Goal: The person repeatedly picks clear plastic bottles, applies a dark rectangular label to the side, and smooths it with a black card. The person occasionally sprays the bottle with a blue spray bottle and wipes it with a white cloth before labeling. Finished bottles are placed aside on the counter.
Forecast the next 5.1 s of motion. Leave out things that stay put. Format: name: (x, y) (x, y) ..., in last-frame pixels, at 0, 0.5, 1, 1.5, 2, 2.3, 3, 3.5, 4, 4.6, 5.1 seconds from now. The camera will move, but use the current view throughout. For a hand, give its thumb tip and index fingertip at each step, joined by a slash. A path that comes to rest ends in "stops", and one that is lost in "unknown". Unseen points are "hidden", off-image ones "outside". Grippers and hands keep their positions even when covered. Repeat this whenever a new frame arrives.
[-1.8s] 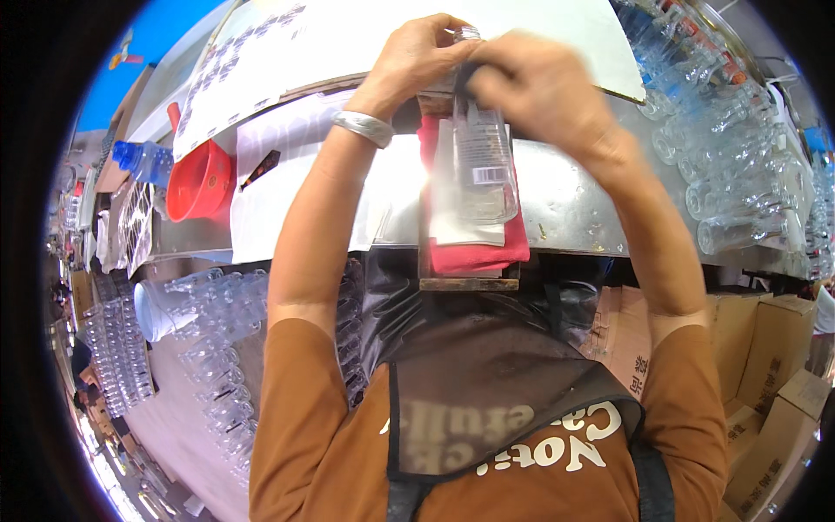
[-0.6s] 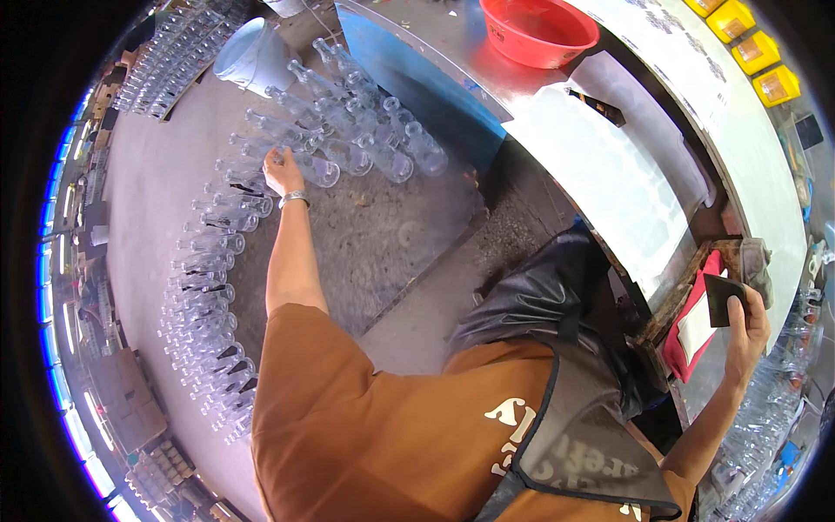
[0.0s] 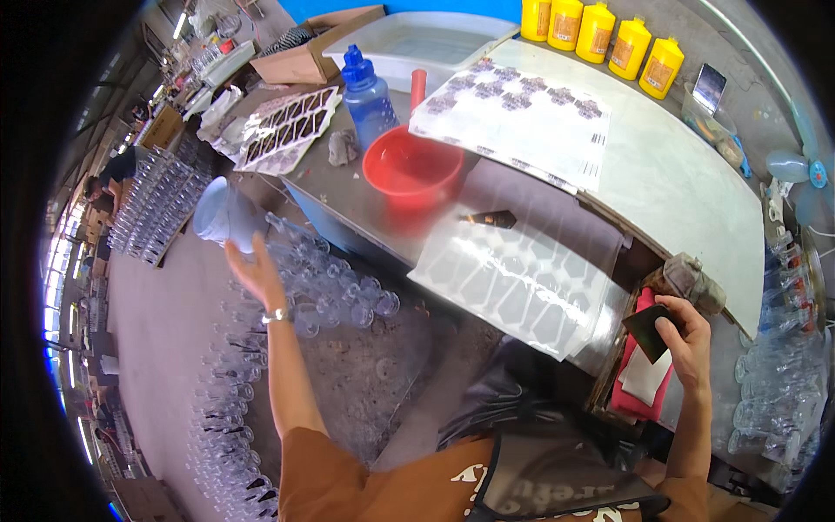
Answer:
black squeegee card: (647, 331) (668, 333) (685, 312) (668, 348) (738, 493) hidden hidden hidden hidden hidden hidden
blue plastic water bottle: (369, 104) (362, 102) (332, 71) (624, 221) (661, 456) (673, 463) (748, 460) (763, 483) (768, 498) hidden (735, 509)
left hand: (257, 235)/(230, 240) (383, 114)/(334, 106) (361, 84)/(306, 74) (587, 284)/(542, 175) (661, 395)/(718, 363) unknown
right hand: (659, 321)/(657, 300) (678, 324)/(675, 304) (703, 284)/(683, 289) (633, 249)/(688, 150) (769, 488)/(753, 382) outside/(745, 447) outside/(735, 445) outside/(735, 441) outside/(743, 435) outside/(742, 432) unknown

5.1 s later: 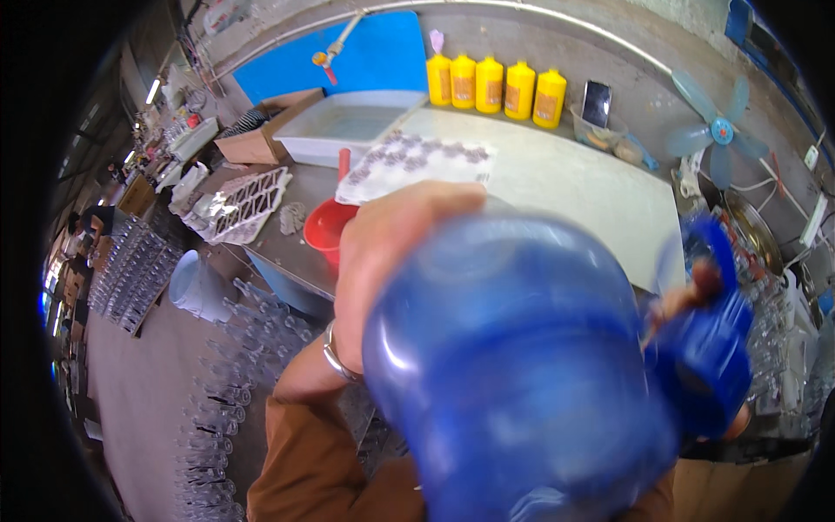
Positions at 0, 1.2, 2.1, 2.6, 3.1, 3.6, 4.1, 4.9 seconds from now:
black squeegee card: hidden (585, 352) (701, 384) (733, 391) (664, 335) (580, 401) (590, 409) (610, 415)
blue plastic water bottle: (515, 365) (274, 233) (280, 196) (305, 195) stops
clear bottle: hidden hidden (745, 382) (738, 394) (625, 325) (587, 313) stops
left hand: (487, 312)/(442, 178) (298, 238)/(256, 229) (288, 208)/(277, 203) (398, 218)/(389, 196) (602, 337)/(604, 294) (568, 326)/(561, 291) (570, 341)/(565, 302) (457, 365)/(455, 335)
right hand: (728, 422)/(687, 256) (581, 300)/(576, 273) (639, 342)/(645, 329) (755, 355)/(761, 349) (668, 266)/(667, 244) (582, 352)/(583, 332) (591, 356)/(588, 337) (614, 369)/(610, 357)

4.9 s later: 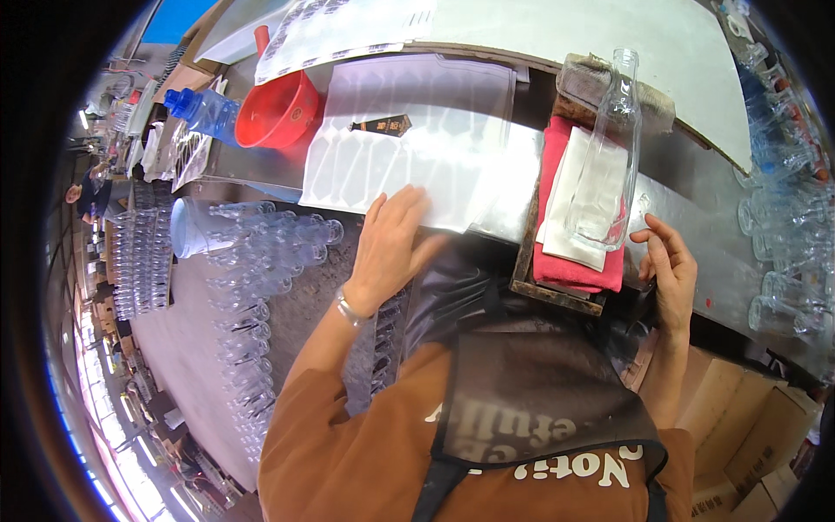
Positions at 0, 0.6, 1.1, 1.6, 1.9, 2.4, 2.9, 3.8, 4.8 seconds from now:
black squeegee card: (643, 303) (643, 305) (651, 315) (645, 305) (653, 277) (632, 213) (630, 215) (620, 279) (663, 199)
black tie-shaped label: (385, 125) (410, 184) (417, 207) (525, 173) (612, 153) (596, 185) (598, 189) (592, 169) (593, 170)
left hand: (437, 236)/(426, 197) (437, 246)/(434, 203) (435, 239)/(432, 198) (504, 118)/(522, 101) (594, 210)/(623, 196) (590, 184)/(615, 143) (589, 191)/(612, 144) (588, 190)/(573, 132) (591, 195)/(575, 134)
right hand: (650, 238)/(645, 217) (652, 241)/(645, 224) (661, 252)/(653, 233) (653, 240)/(642, 220) (652, 204)/(642, 184) (620, 121)/(613, 127) (617, 124)/(616, 126) (612, 197)/(615, 169) (697, 179)/(673, 170)

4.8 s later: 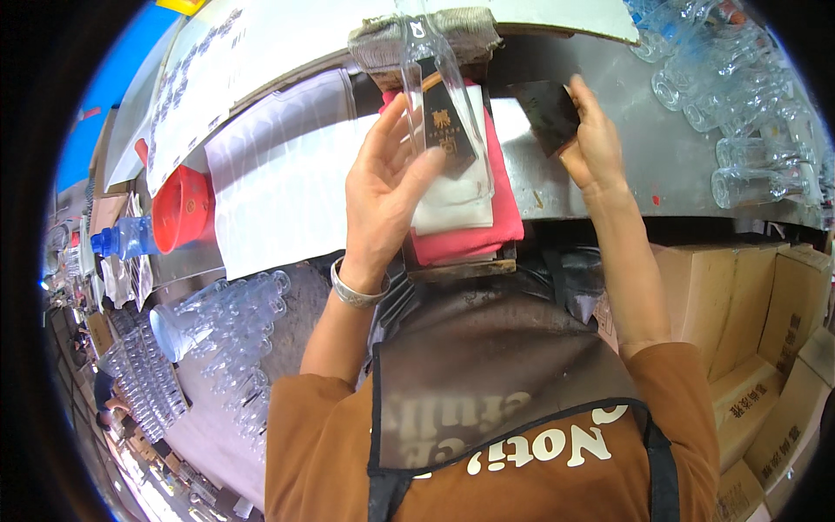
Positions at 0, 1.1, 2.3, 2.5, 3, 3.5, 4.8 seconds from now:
black squeegee card: (548, 115) (441, 117) (504, 125) (510, 85) (414, 157) (490, 116) (534, 258)
black tie-shaped label: (444, 125) (451, 157) (446, 138) (446, 136) (445, 135) (445, 133) (446, 123)
left hand: (440, 155)/(406, 102) (443, 169)/(391, 109) (399, 62)/(436, 75) (359, 82)/(393, 79) (451, 211)/(368, 128) (444, 210)/(370, 125) (472, 216)/(412, 136)
right hand: (577, 77)/(547, 80) (454, 103)/(432, 78) (439, 58)/(442, 94) (497, 34)/(475, 48) (441, 150)/(409, 142) (506, 130)/(485, 109) (500, 172)/(497, 143)

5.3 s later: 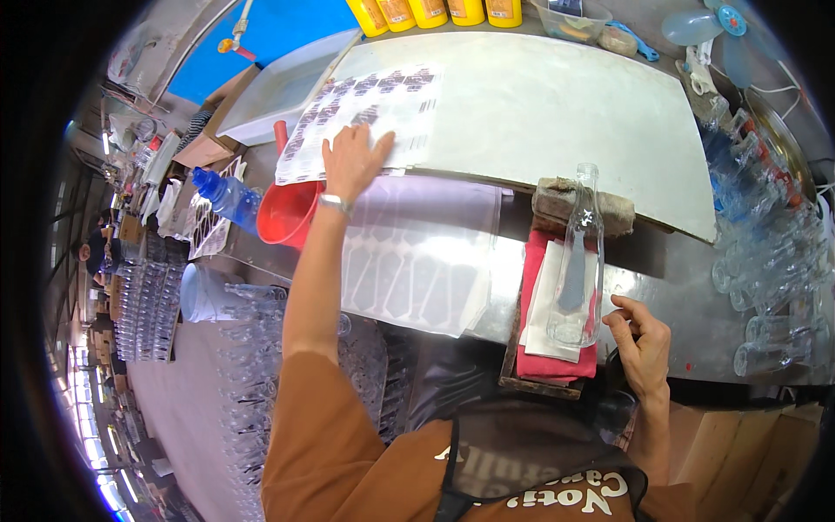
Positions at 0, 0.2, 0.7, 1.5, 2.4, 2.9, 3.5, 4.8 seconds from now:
black squeegee card: hidden hidden hidden (599, 358) (616, 250) (623, 256) (615, 245) (632, 225)
clear barcode label: (363, 120) (389, 155) (525, 206) (578, 284) (575, 285) (576, 284) (576, 285) (564, 280)
left hand: (392, 144)/(363, 129) (405, 201)/(388, 162) (506, 226)/(516, 213) (567, 303)/(576, 254) (566, 300)/(579, 254) (567, 299)/(581, 255) (569, 300)/(567, 227) (546, 342)/(529, 255)
right hand: (612, 318)/(616, 298) (600, 343)/(612, 304) (575, 342)/(595, 295) (581, 341)/(598, 294) (620, 246)/(616, 220) (626, 251)/(624, 223) (611, 247)/(607, 221) (608, 256)/(610, 236)

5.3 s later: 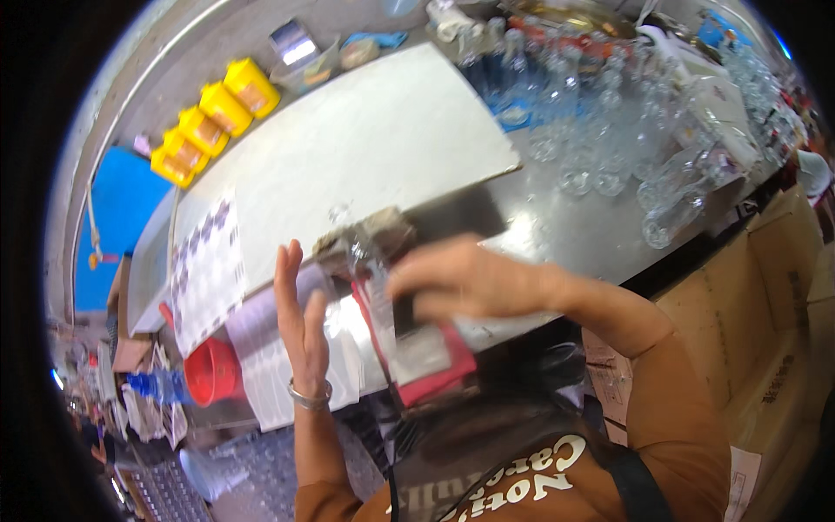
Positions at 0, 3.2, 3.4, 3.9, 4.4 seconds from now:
black squeegee card: (407, 313) hidden (401, 222) (482, 299) (503, 366)
clear bottle: hidden (311, 350) (402, 317) (410, 298) (410, 298)
white label backing sheet: (294, 365) (294, 365) (294, 365) (311, 369) (252, 353)
left hand: (323, 293)/(288, 248) (272, 443)/(250, 441) (368, 394)/(340, 369) (329, 377)/(328, 374) (205, 376)/(204, 377)
right hand: (428, 305)/(409, 295) (238, 219)/(245, 168) (334, 257)/(345, 220) (420, 257)/(421, 228) (463, 318)/(456, 295)

